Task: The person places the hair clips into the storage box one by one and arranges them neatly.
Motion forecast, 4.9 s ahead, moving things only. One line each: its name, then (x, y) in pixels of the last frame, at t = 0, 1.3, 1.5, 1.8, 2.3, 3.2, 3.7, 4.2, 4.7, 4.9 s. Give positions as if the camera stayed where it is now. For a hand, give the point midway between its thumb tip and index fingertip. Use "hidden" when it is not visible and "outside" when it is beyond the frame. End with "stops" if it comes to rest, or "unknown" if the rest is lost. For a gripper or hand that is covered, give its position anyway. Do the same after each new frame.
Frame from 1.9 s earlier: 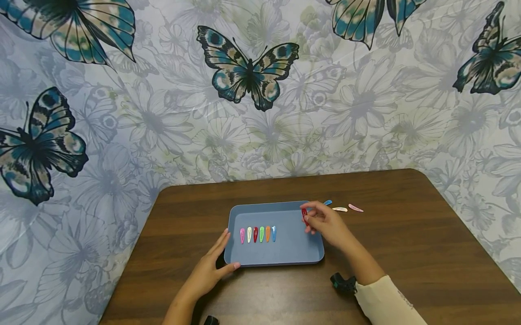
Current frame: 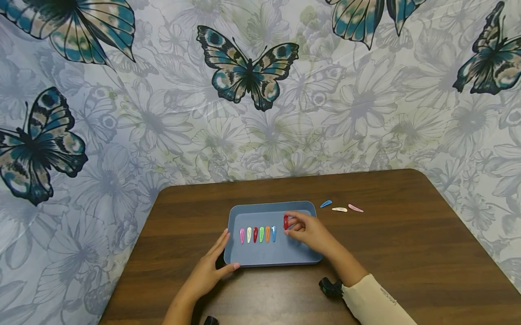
red hair clip: (286, 222) (281, 230) stops
right hand: (278, 223) (273, 231) stops

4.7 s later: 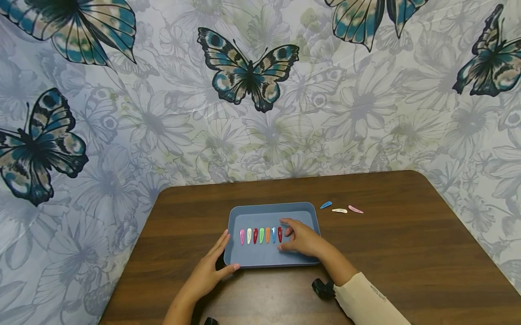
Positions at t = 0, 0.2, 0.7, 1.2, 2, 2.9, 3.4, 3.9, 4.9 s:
right hand: (272, 234) (273, 233) (275, 226) (281, 218) (295, 207) (315, 200) (326, 198) (333, 201) (335, 208)

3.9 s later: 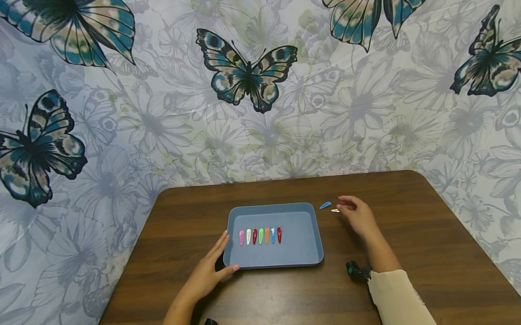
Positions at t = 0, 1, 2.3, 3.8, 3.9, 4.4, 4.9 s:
right hand: (332, 201) (334, 208) (333, 213) (332, 212) (332, 211) (331, 208) (332, 204)

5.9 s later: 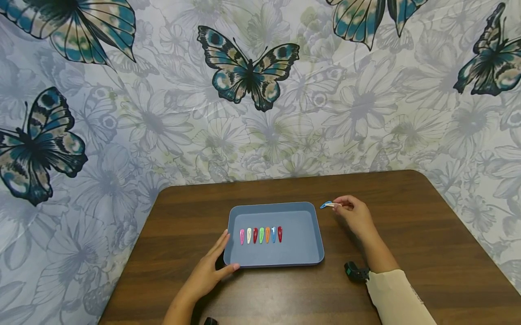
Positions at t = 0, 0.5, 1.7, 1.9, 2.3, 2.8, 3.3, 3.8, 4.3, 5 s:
cream hair clip: (331, 205) (328, 205) (318, 210) (315, 212) (311, 216) (306, 217) (301, 218) (298, 218) (297, 219) (292, 223)
right hand: (328, 204) (325, 203) (309, 206) (307, 207) (302, 211) (298, 213) (294, 216) (291, 218) (289, 220) (284, 225)

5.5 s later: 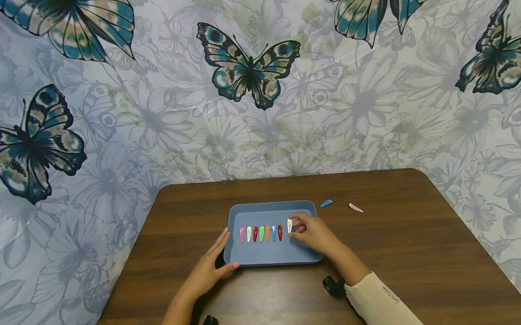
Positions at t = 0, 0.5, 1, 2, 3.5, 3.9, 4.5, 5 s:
right hand: (281, 227) (280, 230) (279, 231) (279, 233) (280, 225) (286, 219) (294, 213) (305, 208)

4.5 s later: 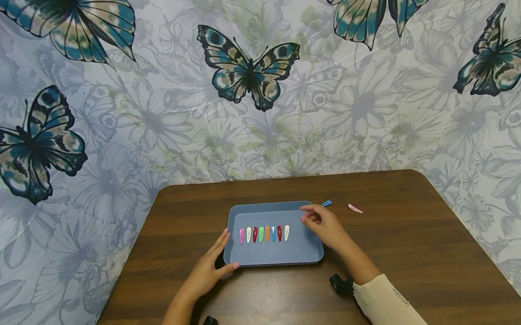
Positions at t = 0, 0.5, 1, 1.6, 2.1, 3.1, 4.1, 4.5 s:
right hand: (293, 214) (305, 208) (317, 203) (332, 199) (341, 200) (344, 204) (341, 207) (341, 209)

